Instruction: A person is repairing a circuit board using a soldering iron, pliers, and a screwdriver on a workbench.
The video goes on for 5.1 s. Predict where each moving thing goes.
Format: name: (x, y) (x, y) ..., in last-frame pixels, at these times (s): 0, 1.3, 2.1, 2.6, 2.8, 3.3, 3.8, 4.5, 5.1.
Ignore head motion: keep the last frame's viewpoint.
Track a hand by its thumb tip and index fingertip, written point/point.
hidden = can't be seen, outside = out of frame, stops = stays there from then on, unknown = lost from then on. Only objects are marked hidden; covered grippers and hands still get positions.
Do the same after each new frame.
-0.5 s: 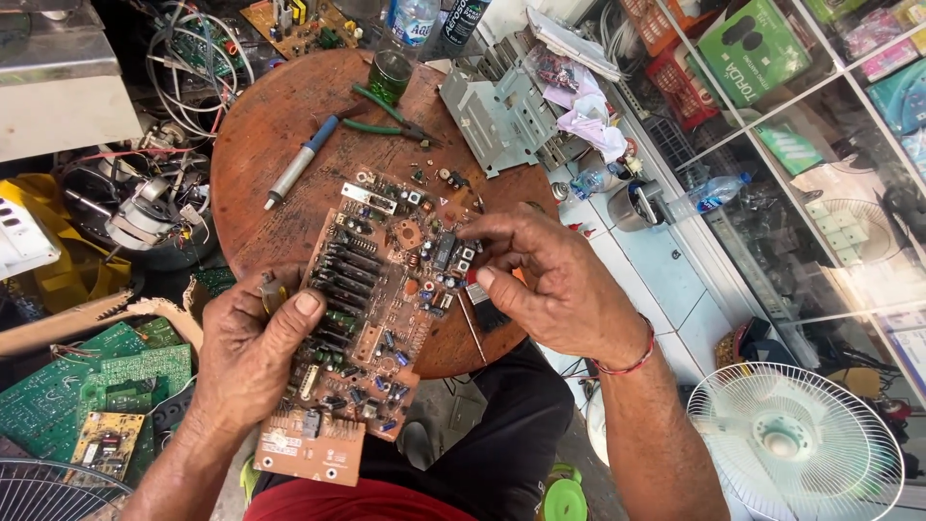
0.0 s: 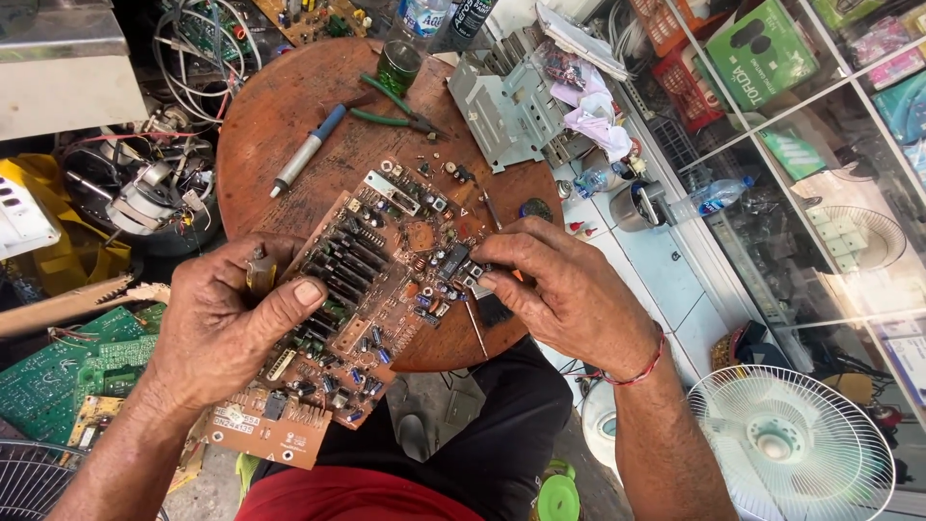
brown circuit board: (354, 304) (422, 286) (416, 304) (410, 315) (419, 314) (432, 315) (441, 312) (448, 314) (450, 306)
small screwdriver with amber handle: (260, 271) (331, 247) (321, 273) (327, 276) (327, 304) (326, 352) (346, 332) (349, 329) (341, 325)
left hand: (318, 286)/(314, 270) (356, 270)/(362, 228) (363, 277)/(361, 260) (363, 273)/(359, 290) (381, 307)/(371, 287) (396, 364)/(357, 312) (389, 335)/(362, 322) (384, 327)/(382, 285) (386, 326)/(379, 267)
right hand: (485, 278)/(480, 256) (524, 313)/(536, 304) (542, 293)/(563, 282) (544, 291)/(563, 276) (552, 288)/(561, 265) (547, 304)/(559, 278) (544, 314)/(578, 289) (540, 327)/(575, 296) (538, 333)/(566, 313)

